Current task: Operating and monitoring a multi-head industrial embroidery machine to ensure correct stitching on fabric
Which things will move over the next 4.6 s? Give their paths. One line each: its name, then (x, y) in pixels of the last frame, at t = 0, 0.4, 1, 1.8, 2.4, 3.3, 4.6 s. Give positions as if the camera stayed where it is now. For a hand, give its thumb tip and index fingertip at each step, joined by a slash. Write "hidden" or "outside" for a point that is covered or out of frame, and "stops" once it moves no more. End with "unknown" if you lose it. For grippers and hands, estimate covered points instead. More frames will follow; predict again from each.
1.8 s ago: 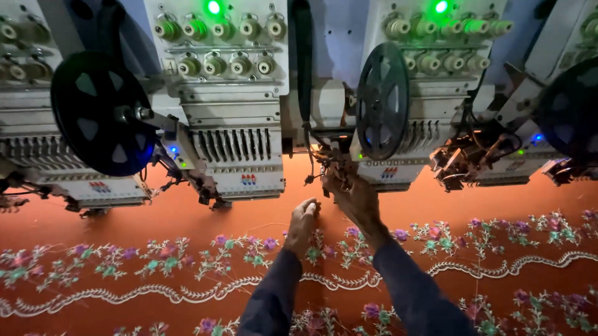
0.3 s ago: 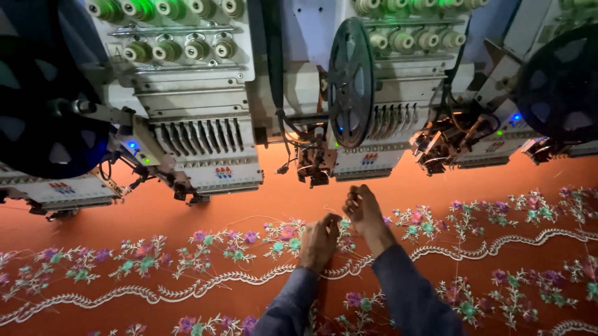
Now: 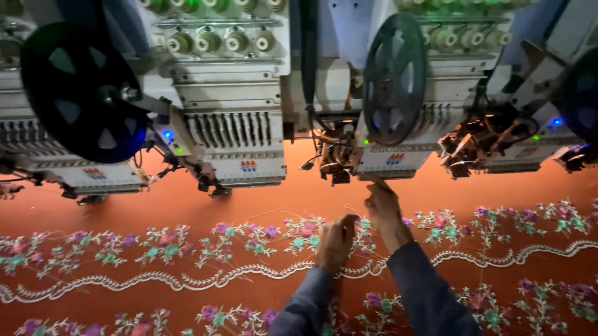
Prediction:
sequin feeder attachment: (209, 177) (209, 177) (209, 177) (209, 177) (209, 177) (212, 159) (218, 172)
left hand: (351, 224)/(359, 218) (351, 232)/(356, 233) (251, 201)/(252, 197) (269, 202)/(272, 199) (254, 196)/(259, 193) (249, 183)/(251, 172) (191, 194)/(191, 192)
right hand: (371, 185)/(374, 186) (353, 209)/(353, 204) (285, 207)/(285, 203) (296, 216)/(294, 213) (267, 194)/(265, 195) (229, 155)/(247, 182) (197, 213)/(198, 210)

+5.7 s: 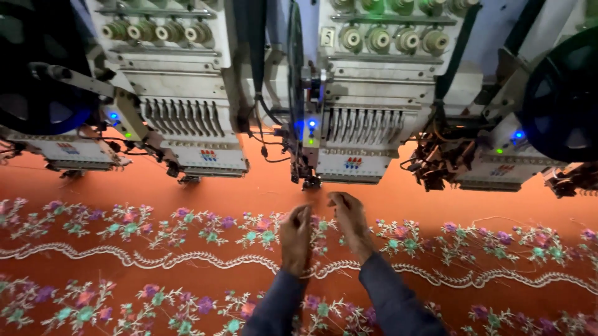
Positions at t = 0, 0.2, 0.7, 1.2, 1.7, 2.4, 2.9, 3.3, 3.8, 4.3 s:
sequin feeder attachment: (305, 173) (302, 168) (302, 150) (304, 153) (304, 164) stops
sequin feeder attachment: (178, 170) (178, 170) (178, 170) (178, 170) (178, 170) (178, 170) (178, 170) (178, 170) (186, 158) (180, 146)
left hand: (312, 209)/(313, 206) (297, 214)/(300, 209) (308, 222)/(303, 208) (305, 223)/(306, 216) (231, 214)/(229, 207) (227, 188)/(226, 179) (239, 193)/(237, 193) (235, 168)/(235, 167) (220, 195)/(218, 197) (210, 176)/(210, 172)
right hand: (331, 197)/(325, 201) (306, 182)/(307, 185) (297, 157)/(315, 179) (301, 175)/(315, 177) (239, 197)/(240, 195) (235, 176)/(241, 177) (233, 188)/(237, 191) (229, 166)/(235, 165) (195, 169)/(209, 168) (186, 144)/(208, 158)

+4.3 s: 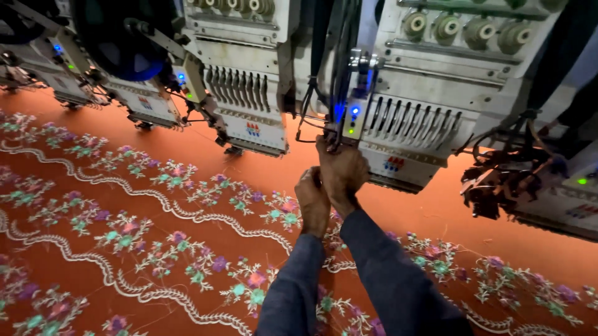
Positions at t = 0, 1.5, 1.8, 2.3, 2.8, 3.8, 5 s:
left hand: (323, 176)/(325, 172) (298, 301)/(293, 283) outside outside unknown
right hand: (316, 141)/(329, 158) (302, 317)/(297, 295) outside outside unknown

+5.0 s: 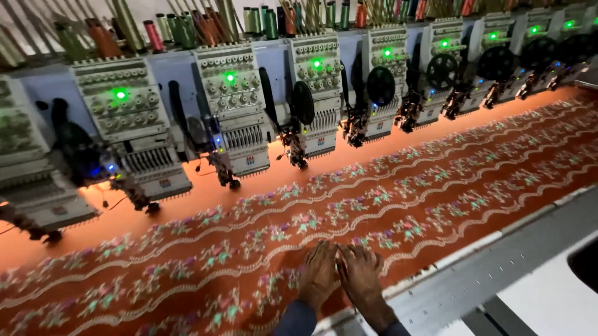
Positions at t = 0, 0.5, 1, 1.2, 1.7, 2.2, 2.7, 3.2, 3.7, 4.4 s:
left hand: (338, 271)/(336, 244) (317, 198)/(319, 185) (313, 177)/(314, 168) (314, 174)/(313, 168) (314, 176)/(312, 169) (315, 175)/(313, 168) (315, 173)/(314, 168) (314, 173)/(313, 169) (315, 174)/(313, 168) (311, 166)/(311, 165)
right hand: (339, 260)/(340, 245) (320, 196)/(322, 187) (322, 164)/(323, 163) (321, 152)/(326, 151) (329, 153)/(327, 153) (328, 143)/(326, 143) (320, 155)/(324, 154) (322, 154)/(328, 153) (325, 147)/(327, 149) (315, 157)/(316, 156)

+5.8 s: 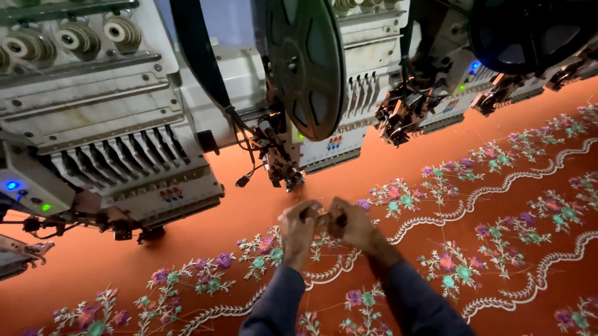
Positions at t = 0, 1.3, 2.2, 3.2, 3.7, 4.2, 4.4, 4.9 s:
sequin feeder attachment: (284, 168) (284, 168) (284, 168) (284, 168) (284, 168) (270, 158) (267, 156) (273, 155)
left hand: (316, 212)/(325, 206) (325, 228)/(329, 233) (302, 223)/(308, 225) (315, 234)/(323, 234) (321, 248)/(323, 231) (312, 253)/(306, 226) (317, 247)/(314, 228) (339, 269)/(334, 239)
right hand: (330, 219)/(333, 218) (332, 171)/(323, 167) (305, 190)/(324, 183) (317, 173)/(312, 172) (302, 186)/(299, 179) (252, 166)/(276, 180) (252, 161)/(282, 185) (261, 167)/(294, 183)

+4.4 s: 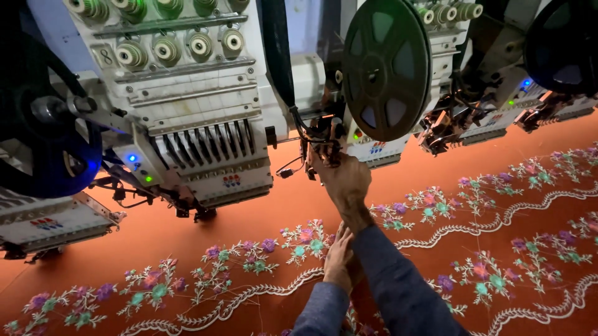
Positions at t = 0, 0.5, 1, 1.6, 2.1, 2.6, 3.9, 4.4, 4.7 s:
sequin feeder attachment: (323, 151) (332, 150) (395, 146) stops
sequin feeder attachment: (189, 203) (189, 203) (189, 203) (189, 203) (287, 171) (288, 162) (284, 156) (290, 168) (290, 168)
left hand: (350, 243)/(348, 224) (373, 263)/(370, 236) (381, 253)/(374, 232) (330, 254)/(328, 243) (308, 251)/(295, 231) (310, 252)/(297, 229) (308, 252)/(298, 228) (273, 270)/(266, 244) (190, 270)/(151, 253)
right hand: (311, 155)/(335, 178) (319, 160)/(345, 177) (378, 217)/(378, 204) (328, 219)/(323, 214) (282, 180)/(295, 185) (276, 168)/(297, 190) (270, 166)/(297, 171) (280, 228)/(278, 223) (231, 242)/(227, 234)

